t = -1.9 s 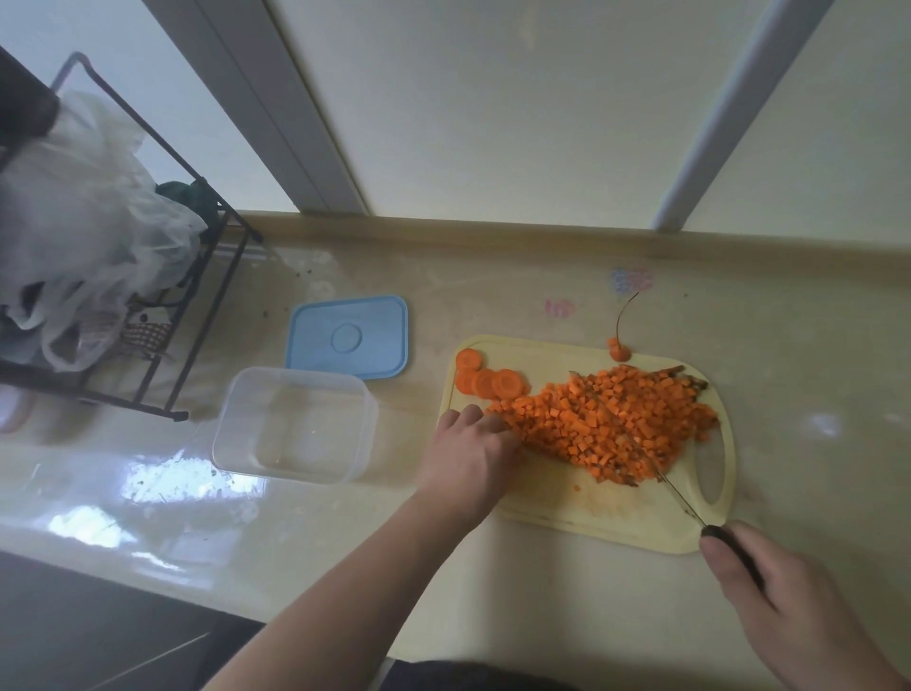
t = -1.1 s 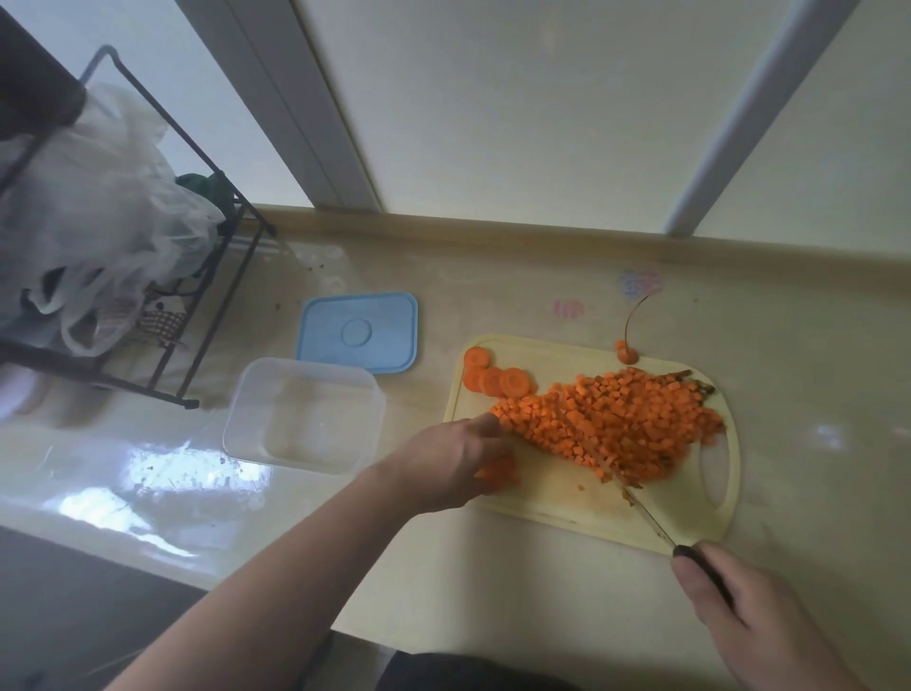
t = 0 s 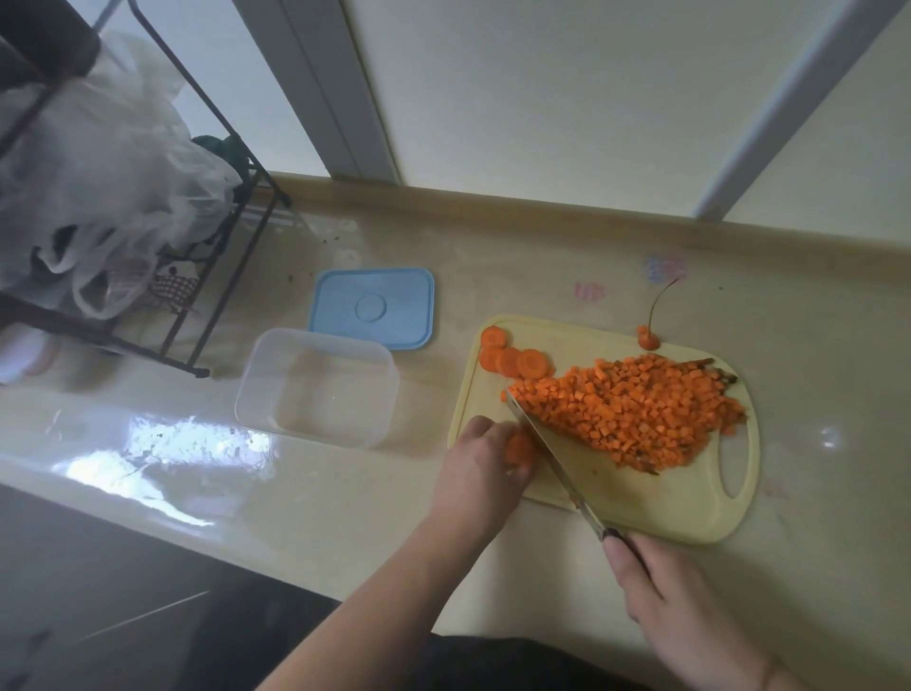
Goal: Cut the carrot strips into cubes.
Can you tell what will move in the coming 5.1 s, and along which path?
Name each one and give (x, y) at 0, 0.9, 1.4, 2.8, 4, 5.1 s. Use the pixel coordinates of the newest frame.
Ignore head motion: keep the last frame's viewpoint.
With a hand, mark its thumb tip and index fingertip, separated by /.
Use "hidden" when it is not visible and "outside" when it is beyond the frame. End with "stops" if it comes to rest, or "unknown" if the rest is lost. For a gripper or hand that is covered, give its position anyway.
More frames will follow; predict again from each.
cleaver with black handle: (564, 477) (559, 475) (566, 476) (559, 474) (531, 451) (545, 476)
bunch of carrot strips: (520, 449) (516, 454) hidden hidden (502, 436) (535, 457)
left hand: (525, 458)/(526, 429) (520, 461)/(505, 449) (526, 455)/(522, 447) (517, 466)/(520, 458) (507, 472)/(516, 454) (506, 465)/(513, 457)
right hand: (610, 537)/(612, 571) (618, 534)/(641, 571) (625, 534)/(643, 564) (616, 529)/(633, 567) (578, 491)/(589, 532) (604, 526)/(624, 563)

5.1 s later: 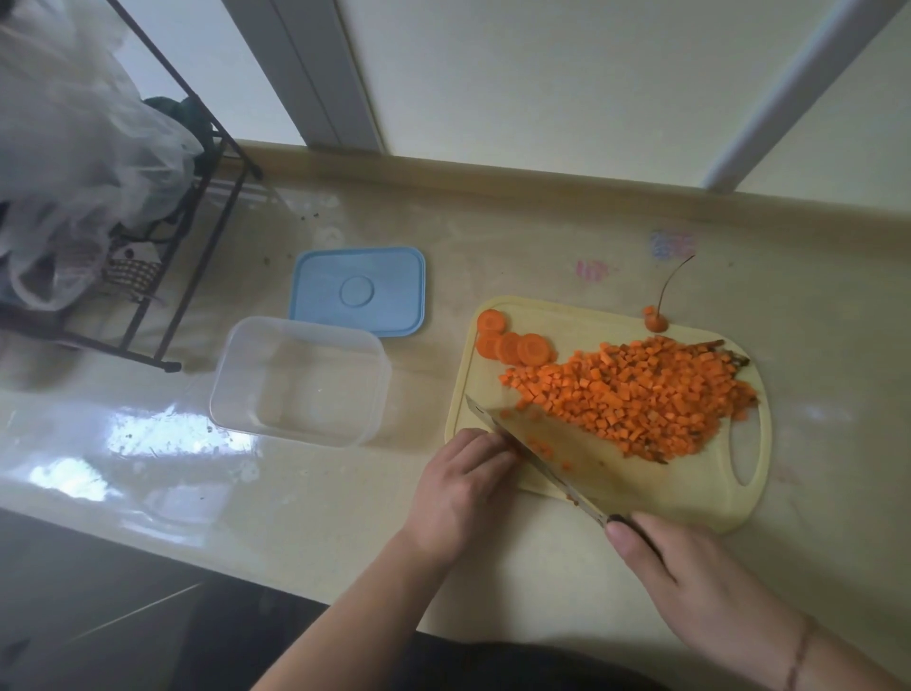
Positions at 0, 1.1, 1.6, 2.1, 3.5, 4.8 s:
cleaver with black handle: (552, 472) (537, 468) (547, 422) (599, 411) (598, 506) (551, 469)
stack of carrot slices: (530, 349) (530, 349) (530, 349) (530, 349) (530, 324) (506, 432)
left hand: (508, 458)/(514, 449) (507, 458)/(509, 452) (512, 455)/(513, 449) (516, 438)/(537, 433) (542, 314)/(537, 299) (503, 453)/(515, 438)
right hand: (619, 527)/(637, 560) (604, 524)/(633, 561) (614, 476)/(622, 514) (653, 475)/(690, 488) (693, 562)/(679, 542) (625, 537)/(645, 558)

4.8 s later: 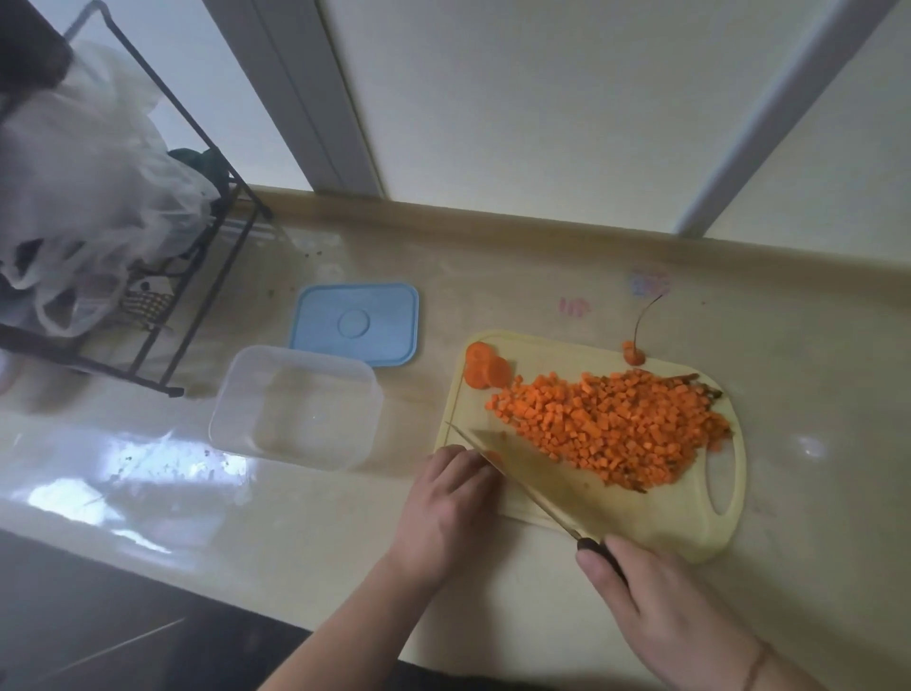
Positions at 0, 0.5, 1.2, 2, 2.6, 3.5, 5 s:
cleaver with black handle: (530, 494) (514, 462) (527, 483) (516, 480) (498, 463) (505, 464) (582, 472)
left hand: (488, 481)/(500, 465) (486, 485)/(496, 464) (492, 478)/(496, 469) (489, 479)/(490, 476) (486, 485)/(491, 474) (477, 487)/(488, 475) (478, 489)/(491, 443)
right hand: (596, 560)/(620, 584) (572, 508)/(594, 546) (591, 535)/(619, 571) (578, 528)/(603, 568) (553, 501)/(576, 545) (561, 497)/(580, 538) (651, 537)/(656, 564)

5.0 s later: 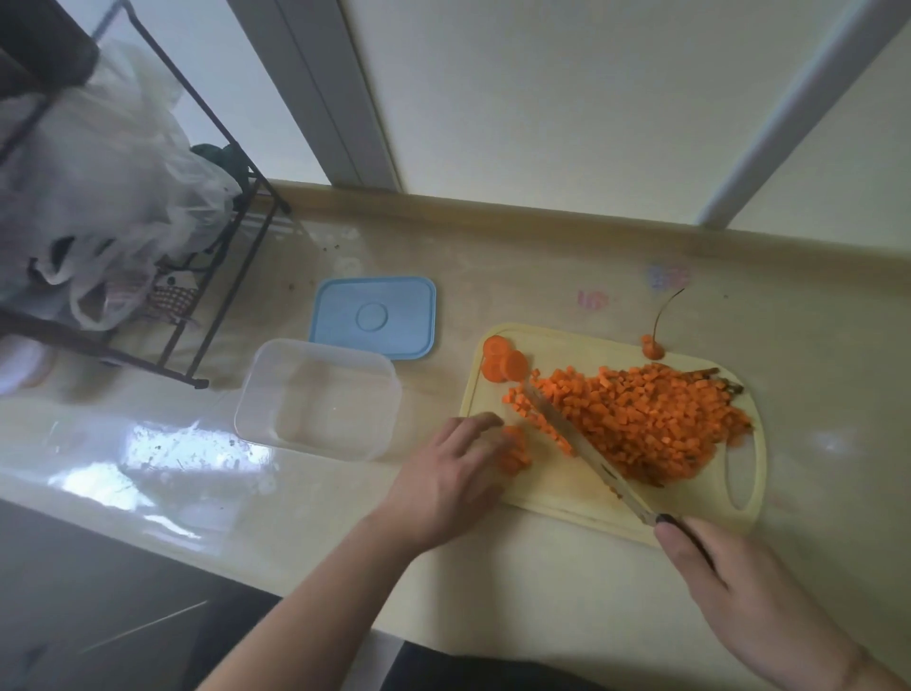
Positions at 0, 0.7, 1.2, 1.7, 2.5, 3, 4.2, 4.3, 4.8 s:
cleaver with black handle: (601, 466) (563, 479) (544, 464) (550, 476) (532, 443) (552, 460) (534, 444) (553, 437) (557, 444)
left hand: (496, 481)/(509, 436) (516, 466)/(505, 464) (516, 458)/(503, 464) (520, 467)/(511, 450) (518, 462)/(507, 464) (528, 469)/(509, 453) (521, 466)/(503, 463) (524, 460)/(503, 462) (538, 464)/(510, 445)
right hand: (671, 531)/(674, 558) (629, 542)/(638, 570) (598, 523)/(627, 559) (614, 539)/(644, 573) (582, 496)/(596, 531) (613, 512)/(639, 553) (594, 478)/(614, 518) (610, 476)/(628, 516) (616, 488)/(641, 529)

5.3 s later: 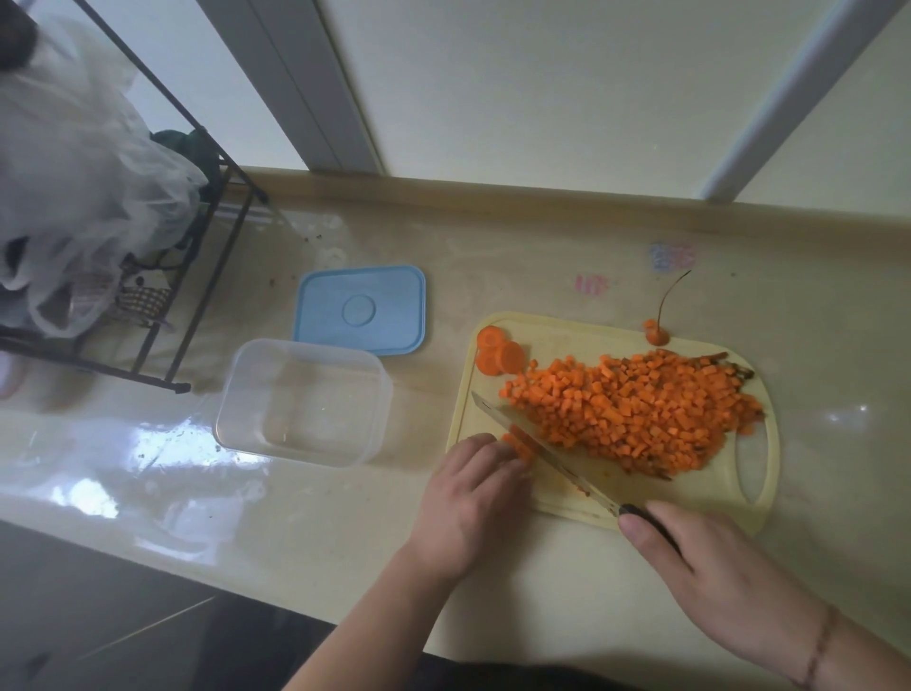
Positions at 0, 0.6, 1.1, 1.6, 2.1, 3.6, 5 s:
cleaver with black handle: (559, 466) (530, 447) (547, 464) (547, 472) (549, 434) (603, 493) (549, 462)
stack of carrot slices: (511, 356) (511, 356) (511, 356) (511, 356) (511, 356) (507, 358) (512, 446)
left hand: (522, 474)/(518, 457) (520, 466)/(523, 457) (515, 476)/(519, 459) (523, 463)/(524, 462) (520, 455)/(523, 450) (522, 358)/(516, 331) (512, 453)/(512, 441)
right hand: (636, 523)/(666, 556) (592, 498)/(615, 530) (619, 522)/(650, 559) (613, 524)/(633, 562) (615, 489)/(631, 522) (661, 545)/(690, 547) (619, 532)/(631, 559)

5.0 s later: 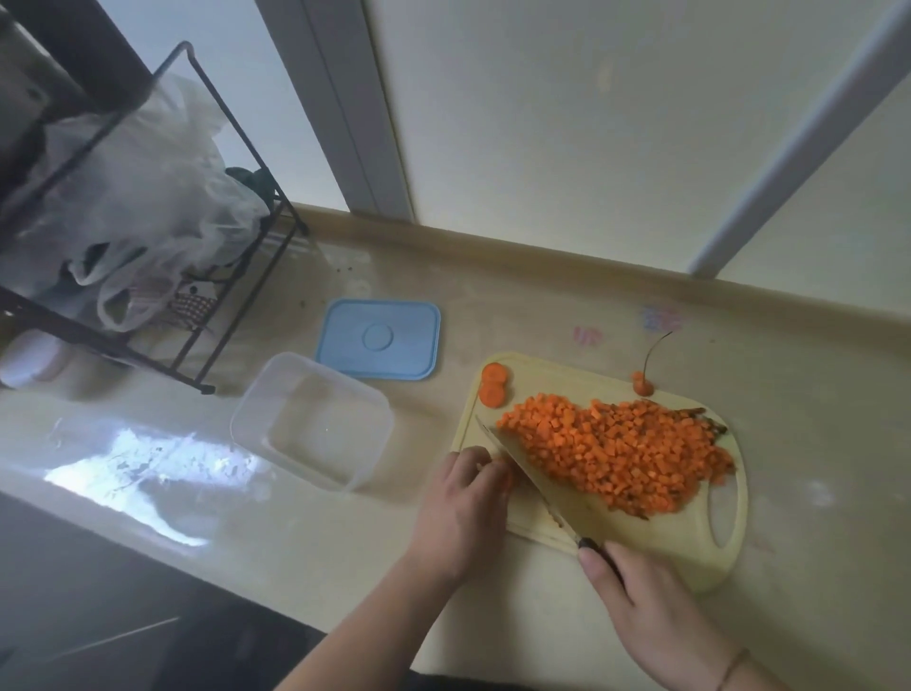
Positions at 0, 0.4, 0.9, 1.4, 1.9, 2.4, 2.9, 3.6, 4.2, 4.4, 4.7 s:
cleaver with black handle: (538, 487) (538, 494) (541, 488) (530, 481) (525, 482) (529, 493) (514, 472) (509, 482) (524, 498) (517, 495) (509, 480)
left hand: (505, 480)/(505, 468) (501, 487)/(509, 478) (503, 486)/(509, 475) (499, 489)/(501, 481) (503, 482)/(506, 478) (501, 483)/(502, 482) (501, 485)/(503, 482) (491, 495)/(499, 484) (489, 485)/(495, 480) stops
right hand: (596, 552)/(606, 586) (596, 557)/(615, 587) (603, 540)/(624, 583) (589, 526)/(612, 570) (578, 529)/(596, 570) (590, 543)/(614, 586) (566, 511)/(586, 555) (562, 527)/(582, 566) (587, 552)/(612, 592) (574, 544)/(594, 582) (568, 528)/(587, 570)

